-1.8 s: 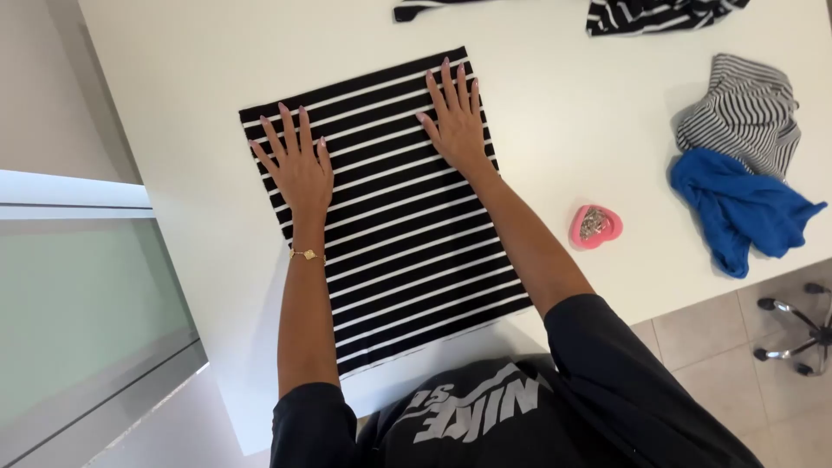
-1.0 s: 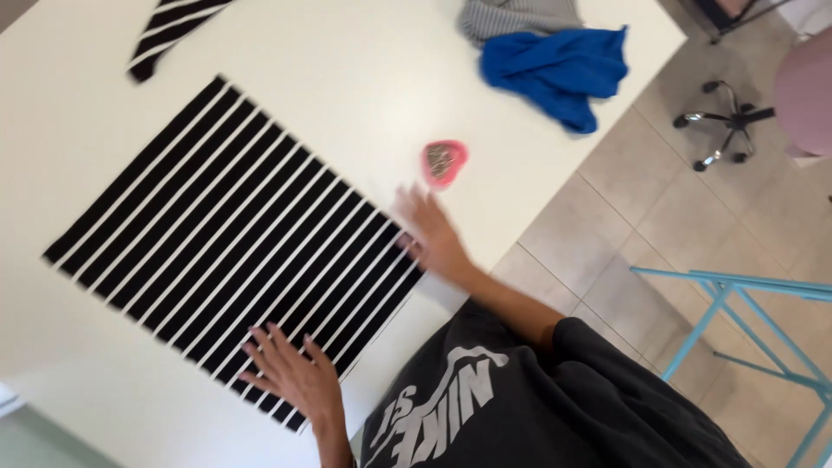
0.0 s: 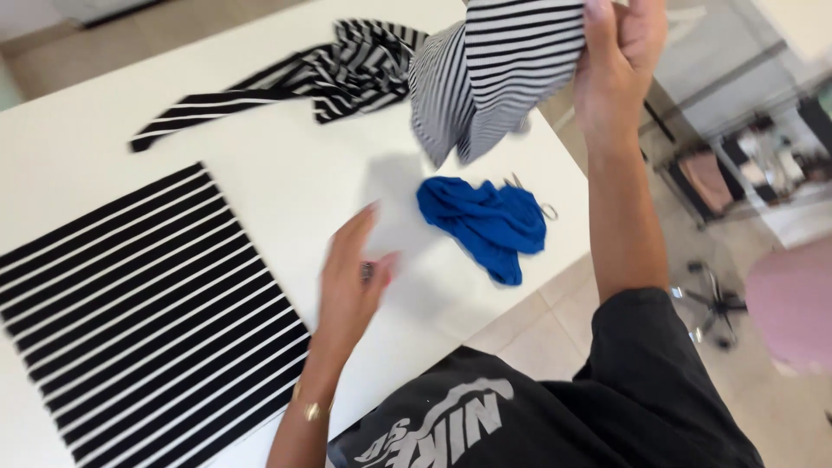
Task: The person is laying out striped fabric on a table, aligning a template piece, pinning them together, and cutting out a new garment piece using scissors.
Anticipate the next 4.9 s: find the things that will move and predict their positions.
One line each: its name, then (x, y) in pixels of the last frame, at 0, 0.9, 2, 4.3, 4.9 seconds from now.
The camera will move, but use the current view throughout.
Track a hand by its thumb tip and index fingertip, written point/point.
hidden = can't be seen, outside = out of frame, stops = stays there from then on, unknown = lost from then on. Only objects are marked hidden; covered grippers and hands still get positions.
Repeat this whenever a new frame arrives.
thin-striped sleeveless top: (392, 191) (96, 361) (31, 418) outside (170, 334)
left hand: (393, 255)/(374, 212) outside outside outside outside

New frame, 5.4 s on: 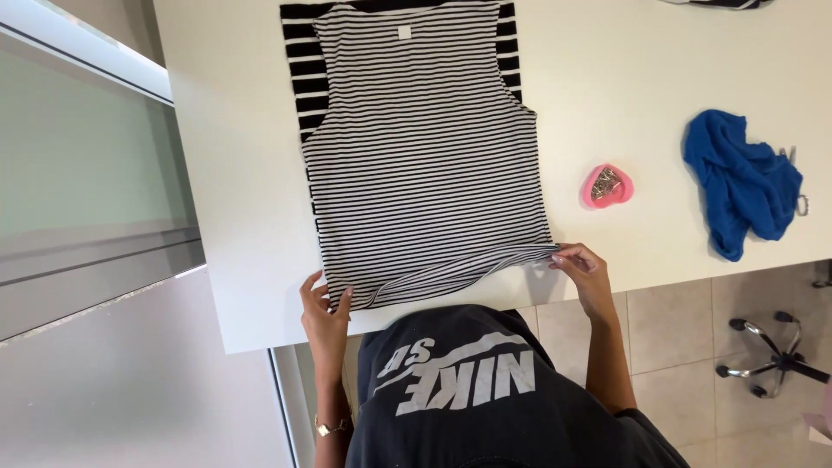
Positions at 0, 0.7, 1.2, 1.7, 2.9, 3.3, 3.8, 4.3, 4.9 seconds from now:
thin-striped sleeveless top: (424, 156) (422, 173) (418, 158) (416, 160) (417, 174) (415, 171) (419, 171) (419, 166) (408, 164)
left hand: (345, 293)/(318, 276) (308, 306)/(306, 285) (334, 276)/(311, 263) (336, 271)/(323, 265) (323, 282)/(320, 306) (311, 217)/(308, 217) (303, 165)/(293, 160) (306, 162)/(300, 168) (298, 169)/(291, 168)
right hand: (553, 258)/(555, 256) (580, 277)/(580, 279) (533, 266)/(537, 262) (527, 269)/(528, 263) (557, 247)/(558, 250) (552, 162)/(554, 158) (527, 136)/(537, 135) (534, 139)/(543, 135) (643, 186)/(639, 174)

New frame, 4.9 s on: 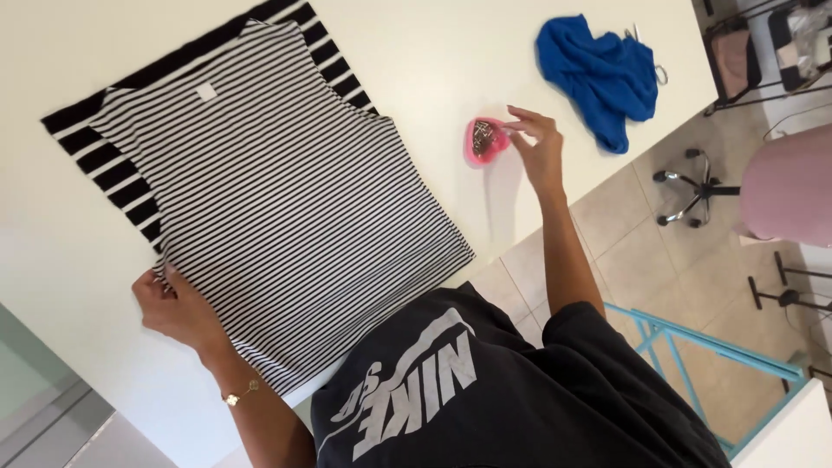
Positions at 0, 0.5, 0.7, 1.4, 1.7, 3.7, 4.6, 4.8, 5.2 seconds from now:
black fabric with white stripes, rectangular: (117, 179) (117, 179) (117, 179) (117, 179) (117, 179) hidden (97, 345) stops
thin-striped sleeveless top: (286, 202) (289, 206) (291, 205) (298, 199) (277, 230) (289, 373) (349, 329) (344, 336) (332, 342)
pink heart-shaped pin dish: (486, 140) (486, 116) (494, 92) stops
left hand: (165, 269)/(157, 272) (165, 270)/(157, 274) (163, 265)/(160, 270) (168, 260)/(169, 263) (232, 220)/(225, 213) (273, 459)/(271, 430) (332, 350)/(326, 339) (320, 363)/(315, 354) (301, 379)/(299, 362)
right hand: (512, 132)/(502, 123) (466, 141)/(494, 86) (423, 117)/(431, 95) (389, 122)/(396, 107) (256, 201)/(245, 196) unknown

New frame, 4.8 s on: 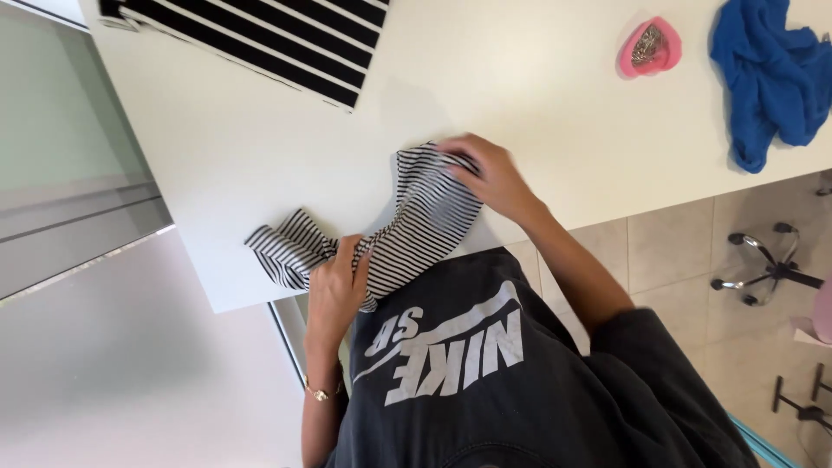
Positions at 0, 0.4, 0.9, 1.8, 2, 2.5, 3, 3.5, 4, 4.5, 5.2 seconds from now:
thin-striped sleeveless top: (397, 241) (388, 234) (373, 194) (384, 210) (399, 212) (419, 224) (447, 185) (467, 184) (460, 178) stops
left hand: (367, 254)/(364, 245) (346, 260)/(350, 243) (268, 264)/(285, 251) (252, 277)/(274, 273) (271, 268)/(291, 267) (255, 238)/(294, 221) (466, 125)/(481, 106) (465, 185)/(485, 150) (353, 152)/(343, 142) (339, 129)/(336, 126) (472, 164)/(464, 125)
right hand: (447, 172)/(441, 154) (418, 176)/(423, 159) (505, 235)/(497, 221) (512, 290)/(498, 282) (528, 310)/(529, 290) (590, 269)/(612, 249) (611, 143)/(617, 132) (507, 114)/(509, 85) (518, 108)/(526, 107) (519, 101)/(525, 101) (515, 158)/(520, 118)

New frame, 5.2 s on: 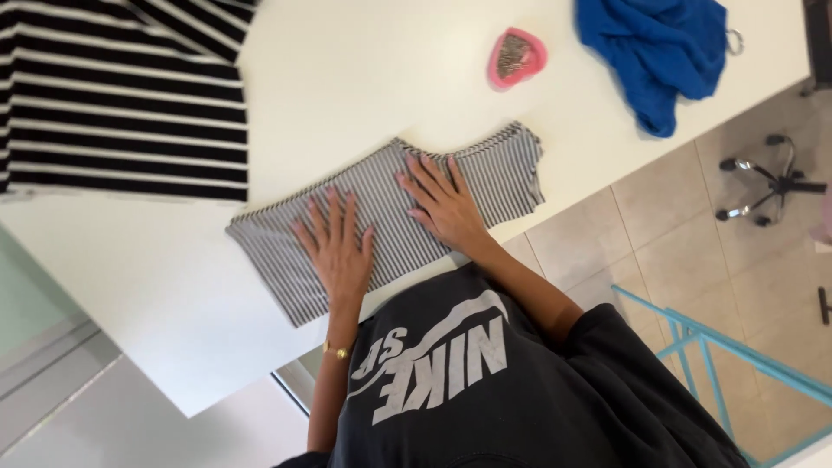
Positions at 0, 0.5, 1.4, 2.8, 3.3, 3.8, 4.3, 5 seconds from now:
thin-striped sleeveless top: (387, 218) (387, 218) (387, 218) (402, 219) (409, 225) (407, 219) stops
left hand: (372, 222)/(350, 191) (467, 229)/(463, 189) (428, 145)/(427, 133) (430, 147)/(420, 140) (432, 167)/(432, 155) (430, 149)/(421, 142) (428, 164)/(423, 151) (417, 144)/(409, 137)
right hand: (405, 209)/(395, 173) (526, 64)/(532, 56) (525, 49)/(529, 48) (441, 165)/(442, 175) (437, 167)/(438, 170) (438, 170)/(441, 172) (440, 173)/(442, 174) (444, 171)/(446, 166)

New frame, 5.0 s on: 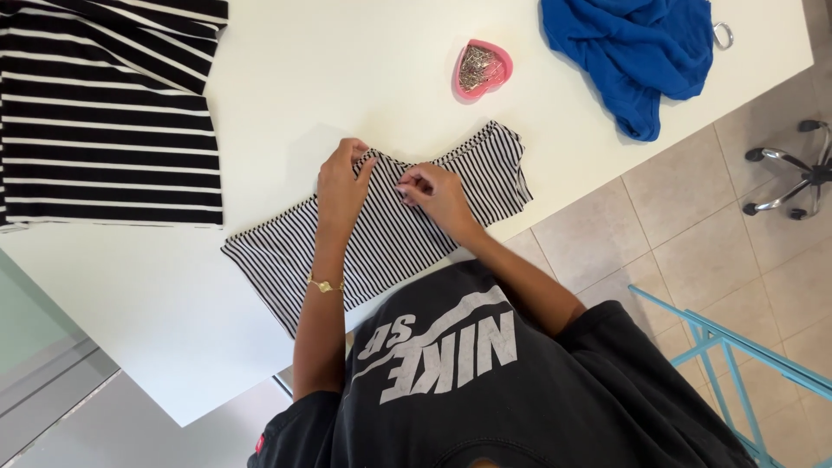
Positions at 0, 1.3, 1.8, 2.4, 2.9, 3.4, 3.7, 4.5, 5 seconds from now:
left hand: (373, 160)/(365, 152) (287, 239)/(262, 244) (291, 235)/(274, 234) (306, 223)/(292, 213) (305, 227)/(290, 226) (309, 221)/(303, 228) (307, 224)/(297, 224) (297, 222)/(286, 218) (291, 222)/(279, 226)
right hand: (402, 185)/(405, 180) (486, 71)/(476, 61) (467, 75)/(461, 70) (359, 231)/(356, 226) (397, 230)/(392, 228) (399, 231)/(396, 230) (390, 226)/(386, 224) (320, 235)/(318, 232) (316, 234)/(314, 232)

